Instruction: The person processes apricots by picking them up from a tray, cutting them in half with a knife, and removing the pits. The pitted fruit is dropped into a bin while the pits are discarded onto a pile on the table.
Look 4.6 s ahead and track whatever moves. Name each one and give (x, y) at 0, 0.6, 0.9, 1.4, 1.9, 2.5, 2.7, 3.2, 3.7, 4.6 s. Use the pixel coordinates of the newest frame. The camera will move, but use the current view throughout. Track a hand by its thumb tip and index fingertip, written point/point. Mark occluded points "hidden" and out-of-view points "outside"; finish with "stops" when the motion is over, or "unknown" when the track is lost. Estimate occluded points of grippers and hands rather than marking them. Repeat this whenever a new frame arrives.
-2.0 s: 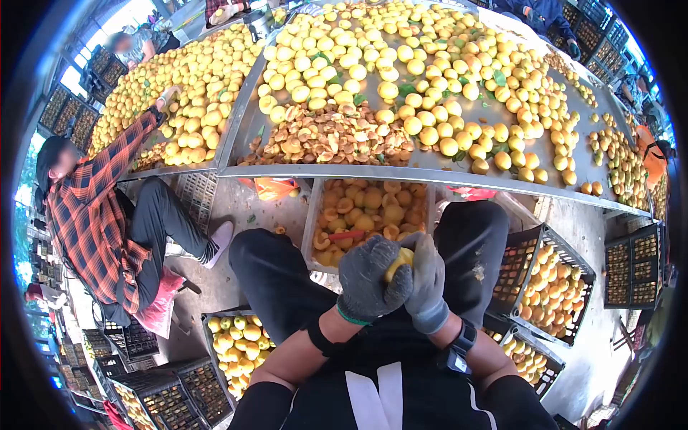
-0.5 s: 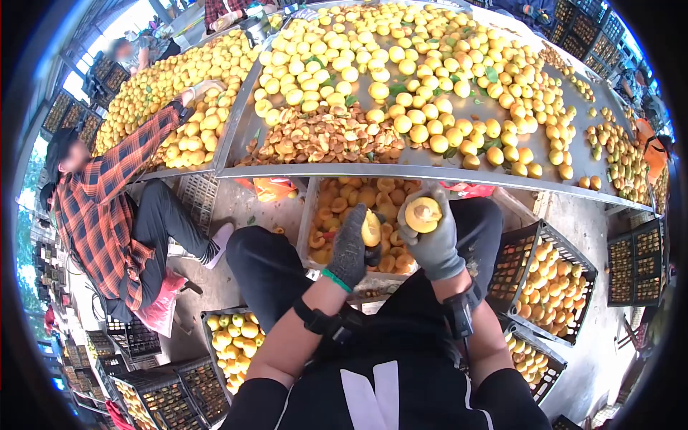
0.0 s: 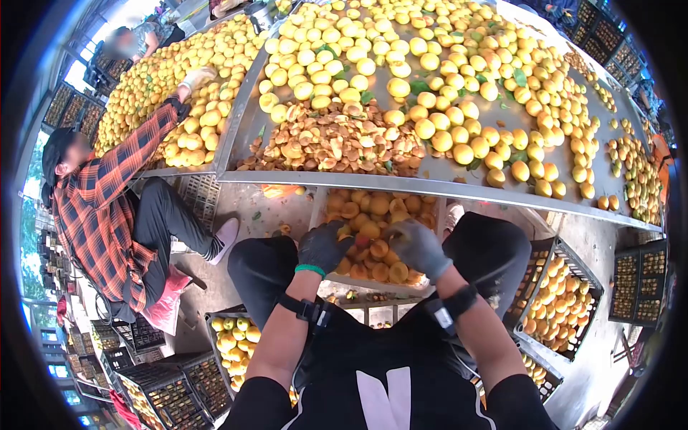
red-handled curved knife: (350, 240) (354, 257) (361, 252) (364, 280) (353, 300) (360, 287) (352, 275) (354, 284) (335, 288) (330, 286)
apricot half with pit: (396, 235) (404, 237) (409, 238) (390, 288) (397, 295) (373, 338) (373, 339) (384, 353) (390, 347) (386, 324)
left hand: (354, 241)/(342, 224) (359, 246)/(361, 225) (360, 264)/(355, 254) (374, 296)/(363, 269) (362, 305)/(366, 288) (360, 289)/(368, 269) (359, 279)/(364, 266) (370, 285)/(374, 256) (340, 283)/(351, 264) (333, 273)/(339, 267)
right hand: (392, 241)/(390, 236) (361, 257)/(362, 256) (402, 222)/(386, 219) (387, 273)/(373, 270) (413, 280)/(389, 270) (364, 320)/(349, 326) (358, 323)/(350, 325) (373, 337)/(365, 342) (385, 335)/(367, 334) (379, 341)/(371, 314)

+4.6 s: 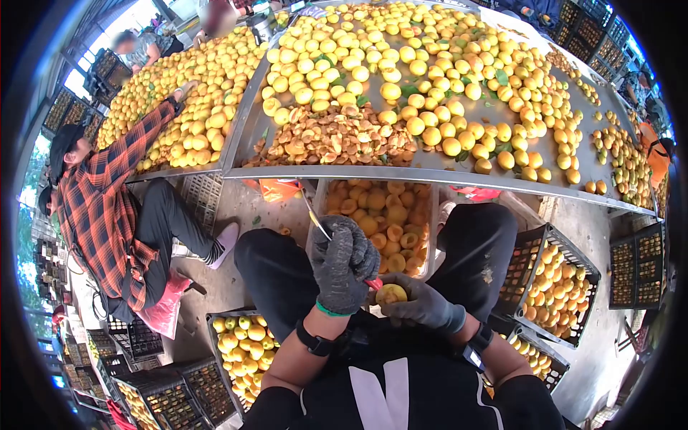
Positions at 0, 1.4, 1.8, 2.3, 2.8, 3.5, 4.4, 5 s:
red-handled curved knife: (339, 249) (348, 256) (333, 252) (344, 247) (330, 251) (331, 250) (336, 254) (349, 239)
left hand: (342, 232)/(347, 229) (364, 243)/(361, 230) (340, 232)/(338, 228) (363, 242)/(355, 230) (342, 233)/(336, 228) (341, 236)/(335, 232) (347, 232)/(339, 232) (361, 228)/(350, 220)
right hand: (385, 311)/(376, 288) (374, 307)/(371, 295) (374, 303)/(379, 280) (374, 302)/(375, 291) (372, 302)/(380, 282) (372, 304)/(382, 283) (366, 306)/(375, 286) (374, 305)/(373, 291)

